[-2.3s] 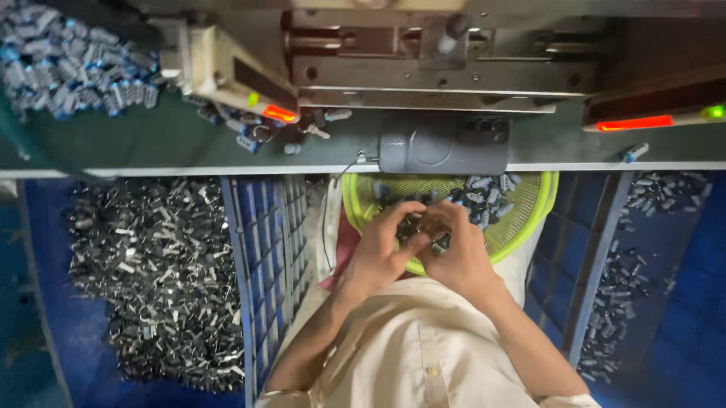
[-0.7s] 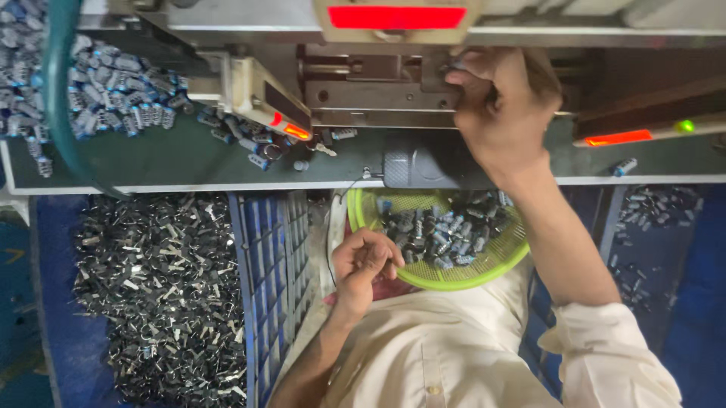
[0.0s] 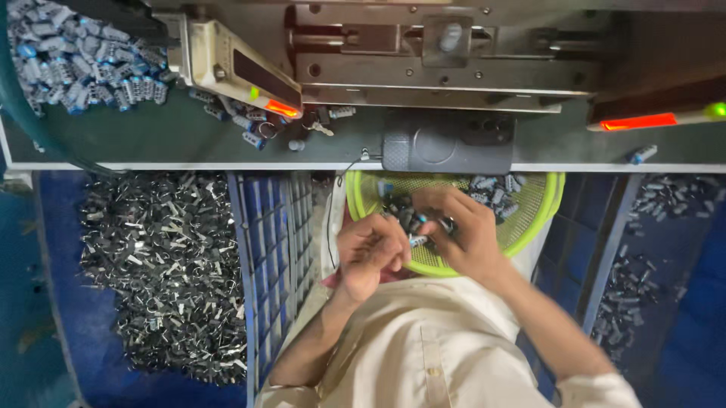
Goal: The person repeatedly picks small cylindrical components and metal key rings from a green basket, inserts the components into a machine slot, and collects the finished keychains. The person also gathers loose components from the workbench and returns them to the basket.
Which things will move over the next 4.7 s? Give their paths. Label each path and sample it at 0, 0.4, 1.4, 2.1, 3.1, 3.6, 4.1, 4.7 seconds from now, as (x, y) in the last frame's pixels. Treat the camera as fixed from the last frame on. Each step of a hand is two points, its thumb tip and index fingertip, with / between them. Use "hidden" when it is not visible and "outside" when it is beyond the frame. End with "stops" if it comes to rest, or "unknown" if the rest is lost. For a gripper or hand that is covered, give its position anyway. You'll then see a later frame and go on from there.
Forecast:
grey lock cylinder with blue cap: hidden (437, 220) (471, 26) (444, 45) hidden hidden hidden hidden
grey lock cylinder with blue cap: hidden hidden hidden (408, 227) (446, 40) (453, 40) (453, 40) hidden
grey lock cylinder with blue cap: hidden hidden hidden hidden hidden (406, 213) (425, 217) (467, 11)
black-headed keys on ring: hidden hidden hidden (383, 234) (363, 235) hidden hidden hidden
left hand: (394, 240)/(398, 243) (409, 232)/(418, 224) (368, 232)/(377, 239) (398, 242)/(388, 228) (379, 240)/(377, 226) (389, 239)/(359, 200) (411, 217)/(404, 214) (421, 217)/(416, 206)
right hand: (419, 229)/(419, 202) (434, 231)/(447, 215) (469, 23)/(479, 31) (411, 230)/(419, 213) (463, 30)/(461, 25) (403, 217)/(407, 198) (417, 215)/(439, 203) (479, 22)/(485, 9)

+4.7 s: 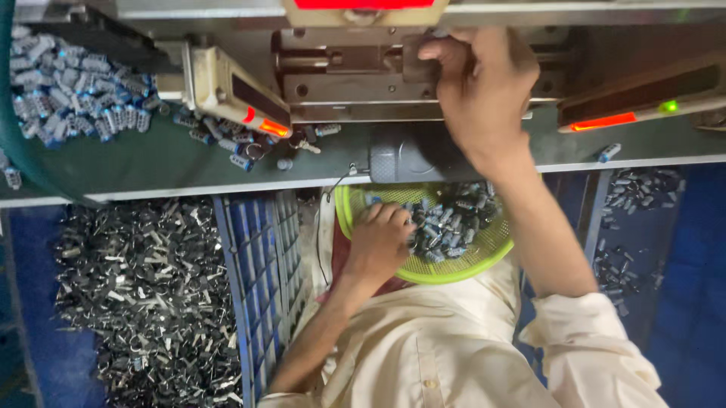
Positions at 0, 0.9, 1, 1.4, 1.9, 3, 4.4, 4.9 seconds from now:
grey lock cylinder with blue cap: (440, 34) (418, 65) (418, 65) (418, 65) hidden hidden hidden hidden
grey lock cylinder with blue cap: hidden hidden (428, 233) (428, 237) (476, 169) (410, 59) hidden hidden
grey lock cylinder with blue cap: hidden hidden hidden hidden hidden (442, 231) (448, 37) (434, 46)
black-headed keys on ring: hidden hidden hidden (409, 241) (390, 221) hidden hidden hidden
left hand: (413, 229)/(406, 218) (415, 242)/(418, 224) (420, 234)/(425, 219) (423, 243)/(416, 234) (390, 237)/(389, 231) (426, 239)/(433, 221) (393, 237)/(402, 245) (423, 245)/(420, 250)
right hand: (454, 43)/(459, 31) (445, 242)/(441, 224) (438, 234)/(440, 221) (435, 238)/(440, 226) (467, 169)/(499, 159) (439, 239)/(448, 217) (467, 35)/(465, 38) (471, 117)/(474, 115)

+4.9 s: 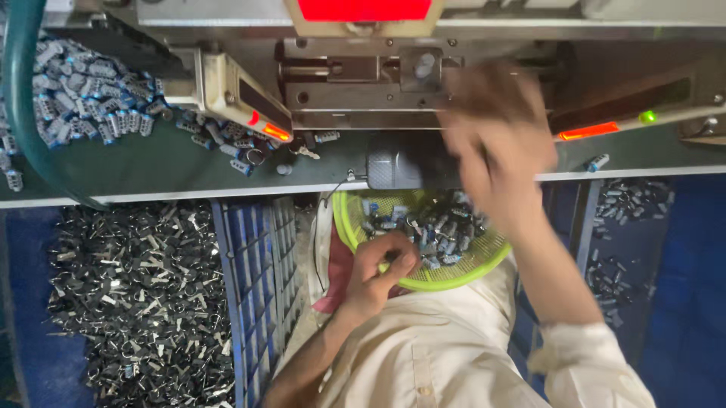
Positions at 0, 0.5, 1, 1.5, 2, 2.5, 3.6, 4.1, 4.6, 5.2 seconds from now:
grey lock cylinder with blue cap: hidden (414, 243) (402, 236) (374, 255) (413, 248) (492, 213) (406, 69) (406, 69) hidden hidden
grey lock cylinder with blue cap: hidden hidden hidden hidden hidden hidden hidden (436, 240) (437, 241) (465, 164)
black-headed keys on ring: hidden (390, 245) (382, 250) (348, 271) (383, 254) (154, 357) hidden hidden hidden hidden
black-headed keys on ring: hidden hidden hidden hidden hidden hidden hidden (413, 240) (416, 252) (378, 227)
left hand: (413, 258)/(411, 263) (407, 250)/(401, 238) (360, 261)/(362, 263) (323, 289)/(323, 285) (394, 256)/(391, 246) (238, 258)/(238, 257) (429, 225)/(429, 215) (411, 244)/(403, 232) (419, 248)/(423, 236) (376, 237)/(380, 226)
right hand: (458, 134)/(460, 132) (412, 249)/(419, 240) (403, 238)/(427, 215) (385, 251)/(409, 228) (412, 252)/(438, 244) (502, 198)/(500, 196) (479, 201)/(488, 195) (424, 246)/(431, 229) (438, 245)/(450, 233) (464, 165)/(494, 156)

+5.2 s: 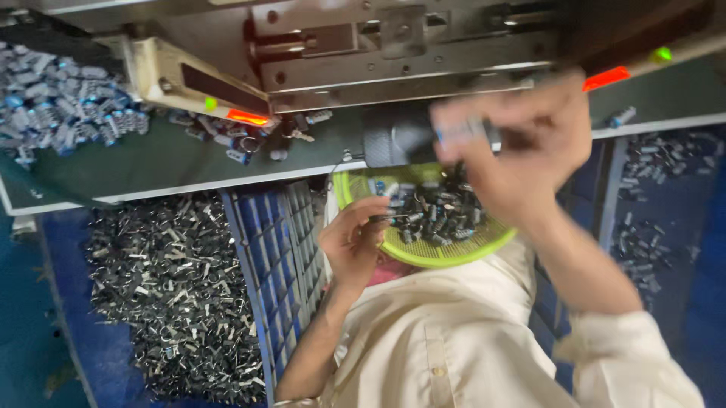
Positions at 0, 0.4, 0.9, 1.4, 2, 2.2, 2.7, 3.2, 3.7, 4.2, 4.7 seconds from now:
grey lock cylinder with blue cap: (459, 133) (407, 17) (408, 33) (408, 33) hidden hidden hidden hidden hidden hidden hidden
grey lock cylinder with blue cap: hidden hidden hidden (431, 219) (476, 172) (458, 34) (393, 33) (402, 40) (402, 40) hidden hidden
grey lock cylinder with blue cap: hidden hidden hidden hidden hidden hidden hidden hidden (452, 218) (474, 137) (396, 34)
black-headed keys on ring: hidden hidden hidden (406, 223) (191, 334) hidden hidden hidden hidden hidden hidden
left hand: (379, 217)/(381, 206) (365, 236)/(386, 238) (375, 243)/(390, 239) (421, 227)/(411, 214) (389, 257)/(385, 246) (415, 220)/(410, 216) (423, 200)/(422, 192) (440, 231)/(431, 217) (438, 227)/(433, 214) (334, 260)/(359, 245) (437, 234)/(432, 221)
right hand: (458, 135)/(488, 121) (428, 22)/(425, 21) (424, 164)/(411, 140) (441, 218)/(456, 209) (473, 173)/(488, 160) (454, 43)/(483, 17) (424, 37)/(399, 12) (454, 241)/(462, 210) (455, 224)/(473, 207) (472, 129)/(509, 122) (434, 41)/(417, 25)

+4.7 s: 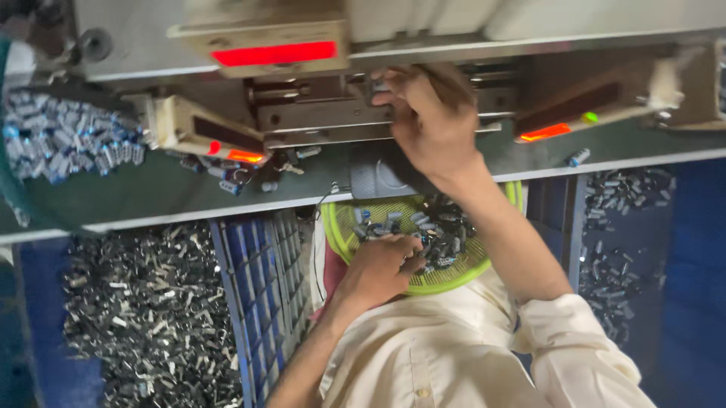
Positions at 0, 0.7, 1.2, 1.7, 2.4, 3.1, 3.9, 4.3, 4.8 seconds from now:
grey lock cylinder with blue cap: hidden hidden (464, 239) (454, 226) (377, 78) (385, 83) hidden hidden hidden
grey lock cylinder with blue cap: hidden hidden hidden hidden hidden hidden (449, 183) (388, 77) (383, 82)
black-headed keys on ring: hidden hidden (442, 246) (437, 239) (392, 240) hidden hidden hidden hidden
black-headed keys on ring: hidden hidden hidden hidden hidden (403, 239) (132, 383) hidden hidden
left hand: (421, 263)/(416, 250) (432, 226)/(439, 220) (450, 250)/(459, 228) (446, 242)/(443, 231) (383, 228)/(389, 227) (392, 257)/(401, 232) (305, 325)/(301, 304) (410, 238)/(406, 226) (429, 230)/(429, 223)
right hand: (413, 91)/(398, 79) (473, 212)/(474, 205) (456, 245)/(459, 228) (454, 231)/(469, 218) (396, 70)/(398, 69) (428, 235)/(425, 230) (441, 193)/(475, 177) (408, 80)/(397, 73) (470, 232)/(472, 232)

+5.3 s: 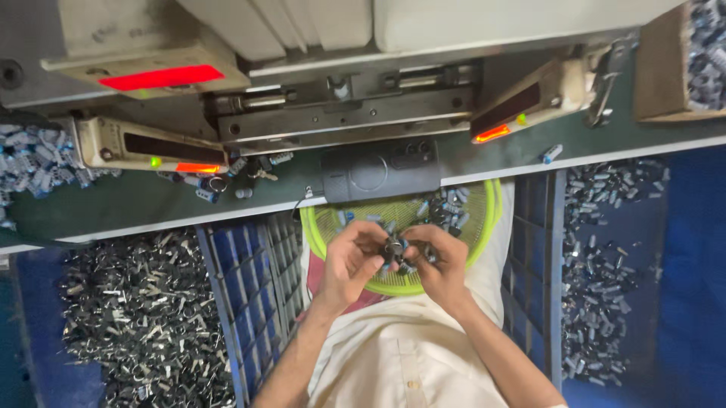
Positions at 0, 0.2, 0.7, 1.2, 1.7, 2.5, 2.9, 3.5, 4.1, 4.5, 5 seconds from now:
grey lock cylinder with blue cap: (406, 244) (408, 248) (409, 237) (357, 86) (343, 85) (343, 85) hidden hidden hidden hidden hidden
grey lock cylinder with blue cap: hidden hidden hidden hidden hidden (413, 225) (350, 75) (344, 86) (344, 86) hidden hidden
grey lock cylinder with blue cap: hidden hidden hidden hidden hidden hidden hidden hidden (414, 243) (406, 240) (416, 177)
black-headed keys on ring: (391, 247) (386, 251) (394, 245) (355, 257) hidden hidden hidden hidden hidden hidden hidden
black-headed keys on ring: hidden hidden hidden hidden hidden hidden hidden hidden (394, 245) (388, 251) (139, 359)
left hand: (384, 259)/(384, 237) (403, 265)/(392, 243) (382, 272)/(386, 256) (361, 261)/(361, 255) (350, 259)/(341, 250) (242, 278)/(293, 268) (386, 244)/(383, 240) (428, 243)/(425, 235) (403, 254)/(393, 225) (392, 251)/(383, 245) (202, 339)/(207, 313)
right hand: (407, 246)/(409, 237) (416, 247)/(415, 237) (414, 239)/(428, 227) (381, 89)/(372, 87) (357, 259)/(352, 230) (407, 231)/(425, 210) (365, 69)/(359, 62) (451, 199)/(450, 206) (433, 246)/(422, 235) (418, 238)/(417, 229) (416, 178)/(444, 159)

